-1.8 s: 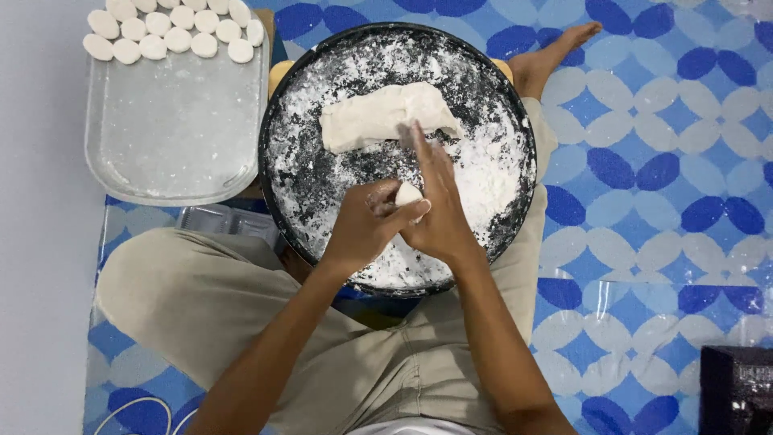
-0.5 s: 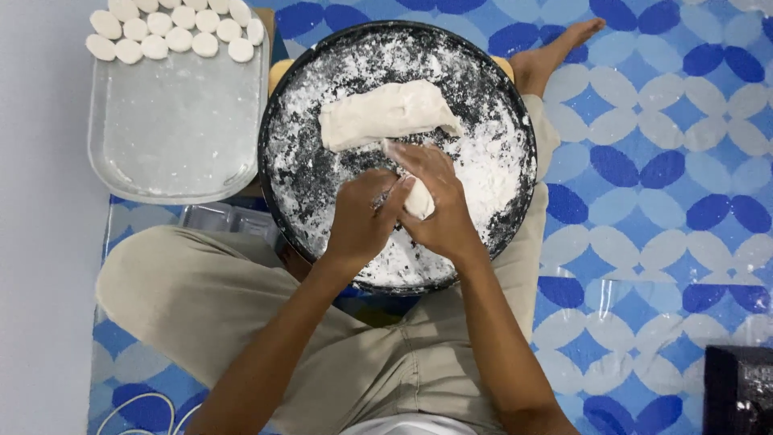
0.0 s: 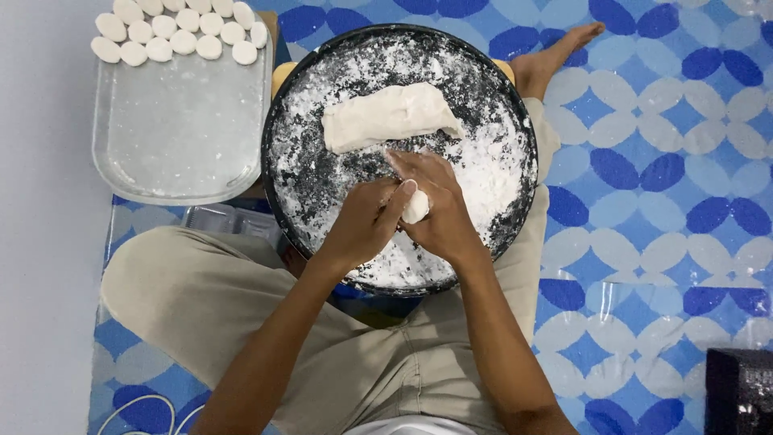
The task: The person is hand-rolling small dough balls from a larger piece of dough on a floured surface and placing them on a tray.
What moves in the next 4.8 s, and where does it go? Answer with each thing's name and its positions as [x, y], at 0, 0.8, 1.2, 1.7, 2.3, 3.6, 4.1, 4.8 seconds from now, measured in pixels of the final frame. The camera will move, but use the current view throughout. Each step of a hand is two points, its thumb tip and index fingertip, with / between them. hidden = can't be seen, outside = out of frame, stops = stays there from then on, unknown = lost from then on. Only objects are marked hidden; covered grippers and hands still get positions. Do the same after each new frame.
small white dough disc: [414, 205] [422, 205] [432, 206] [410, 191] [420, 206] [418, 203] [421, 208] [413, 201]
left hand: [402, 182]/[404, 217] [424, 209]/[416, 217] [437, 213]/[430, 207] [418, 206]/[406, 207] [417, 196]/[423, 207] [422, 217]/[421, 215] [423, 188]/[412, 223] [423, 209]/[408, 228]
right hand: [387, 202]/[384, 156] [391, 206]/[432, 118] [402, 202]/[385, 157] [395, 211]/[420, 120] [394, 188]/[380, 157] [387, 203]/[390, 155] [386, 193]/[390, 153] [382, 200]/[382, 168]

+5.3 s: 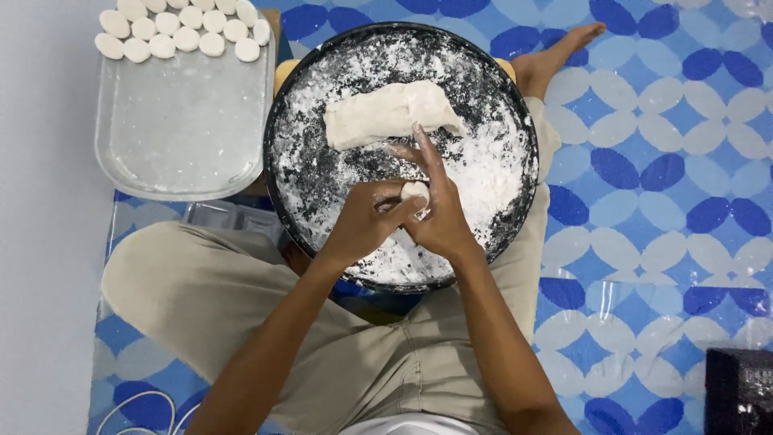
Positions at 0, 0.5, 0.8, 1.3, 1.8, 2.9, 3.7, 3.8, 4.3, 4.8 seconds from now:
left hand: [415, 194]/[422, 208] [418, 203]/[417, 212] [414, 191]/[416, 208] [414, 195]/[418, 204] [414, 196]/[413, 215] [403, 209]/[396, 220] [410, 208]/[410, 202] [408, 211]/[407, 206] [402, 192]/[410, 187] [417, 208]/[420, 203]
right hand: [396, 205]/[418, 127] [383, 212]/[391, 140] [381, 207]/[386, 143] [386, 205]/[406, 134] [390, 204]/[426, 124] [373, 215]/[375, 156] [384, 214]/[394, 142] [373, 223]/[381, 151] [374, 212]/[390, 149] [379, 203]/[386, 160]

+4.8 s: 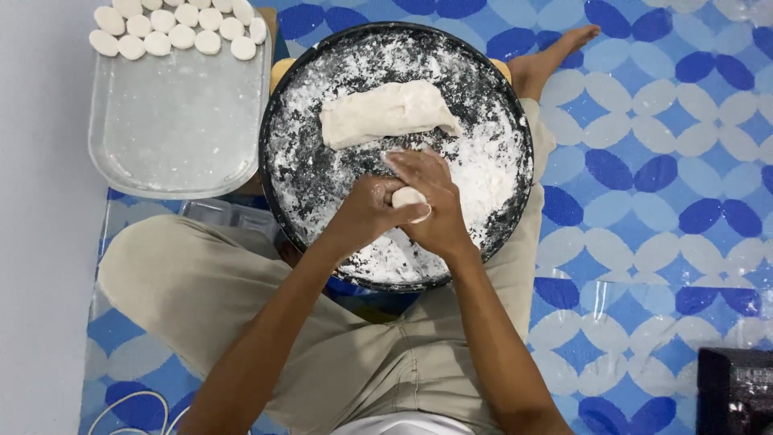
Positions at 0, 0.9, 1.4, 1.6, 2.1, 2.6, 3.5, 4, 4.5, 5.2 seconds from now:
small white dough disc: [411, 203] [420, 195] [420, 200] [421, 198] [426, 192] [421, 196] [410, 192] [404, 183] [415, 191] [419, 195]
left hand: [418, 205]/[421, 201] [414, 200]/[413, 213] [416, 192]/[410, 206] [427, 207]/[426, 204] [415, 198]/[408, 216] [414, 203]/[418, 202] [403, 194]/[409, 176] [401, 177]/[409, 169] [397, 182]/[404, 175] [419, 198]/[423, 192]
right hand: [380, 200]/[388, 157] [389, 200]/[414, 131] [385, 202]/[421, 128] [389, 197]/[395, 145] [404, 187]/[417, 133] [390, 193]/[403, 152] [376, 208]/[397, 172] [382, 203]/[391, 161] [382, 199]/[399, 160] [389, 194]/[421, 133]

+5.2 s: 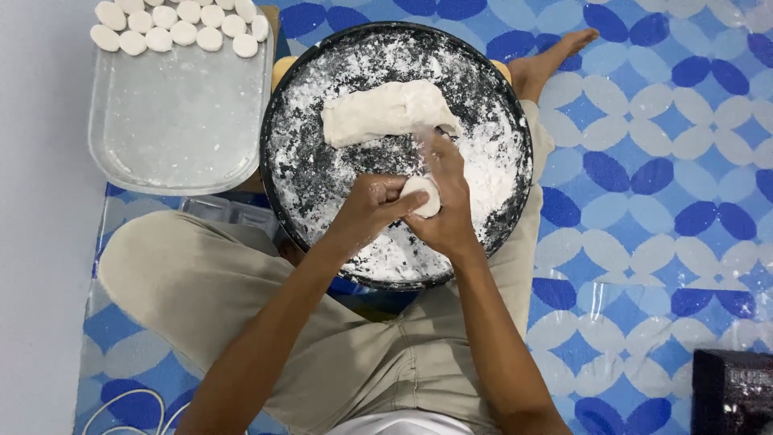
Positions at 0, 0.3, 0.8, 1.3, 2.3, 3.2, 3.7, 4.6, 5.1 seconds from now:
left hand: [420, 199]/[424, 193] [413, 196]/[415, 195] [420, 208]/[421, 193] [414, 216]/[416, 199] [417, 205]/[418, 207] [418, 195]/[416, 208] [403, 188]/[409, 197] [416, 201]/[418, 198] [407, 186]/[407, 186]
right hand: [391, 195]/[423, 134] [379, 217]/[398, 149] [382, 199]/[394, 146] [382, 210]/[396, 146] [382, 198]/[385, 173] [391, 193]/[403, 139] [383, 203]/[401, 146] [390, 194]/[408, 139] [386, 202]/[392, 164]

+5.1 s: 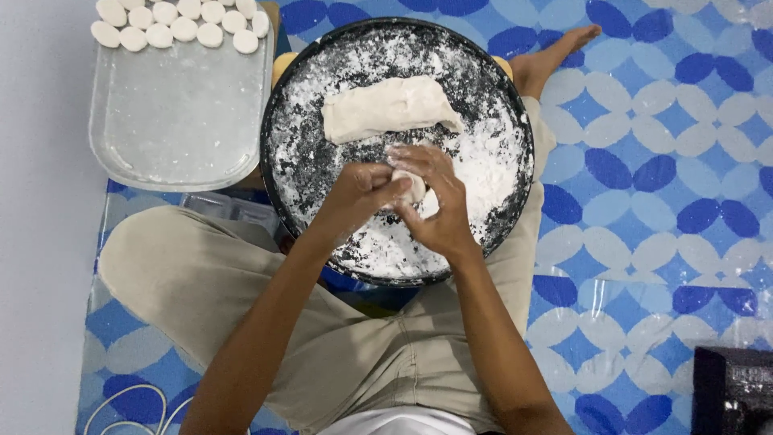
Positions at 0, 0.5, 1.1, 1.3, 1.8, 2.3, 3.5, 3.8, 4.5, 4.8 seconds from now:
left hand: [407, 184]/[407, 184] [401, 172]/[400, 205] [406, 191]/[417, 193] [403, 188]/[413, 185] [402, 192]/[406, 199] [402, 200]/[407, 192] [415, 191]/[412, 206] [418, 208]/[411, 221] [420, 203]/[415, 211] [414, 185]/[404, 208]
right hand: [385, 200]/[392, 162] [382, 208]/[399, 151] [374, 213]/[390, 144] [376, 209]/[397, 143] [378, 211]/[406, 130] [380, 206]/[394, 144] [385, 200]/[388, 149] [387, 197]/[408, 137] [391, 193]/[396, 157] [391, 190]/[406, 158]

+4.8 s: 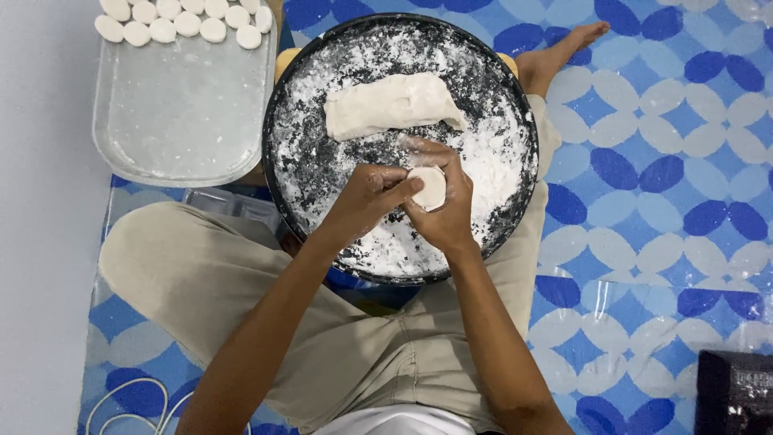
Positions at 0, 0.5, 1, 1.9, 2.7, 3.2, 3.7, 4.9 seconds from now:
small white dough disc: [426, 187] [412, 171] [419, 173] [421, 176] [427, 167] [421, 176] stops
left hand: [417, 183]/[407, 207] [402, 180]/[407, 175] [403, 175]/[406, 173] [404, 172]/[408, 173] [400, 193]/[403, 177] [428, 230]/[421, 183] [436, 237]/[419, 182] [411, 184]/[418, 167]
right hand: [394, 188]/[410, 156] [395, 195]/[409, 145] [417, 189]/[424, 157] [420, 190]/[429, 159] [434, 187]/[437, 167] [442, 196]/[439, 173] [436, 196]/[429, 171] [428, 191]/[423, 172]

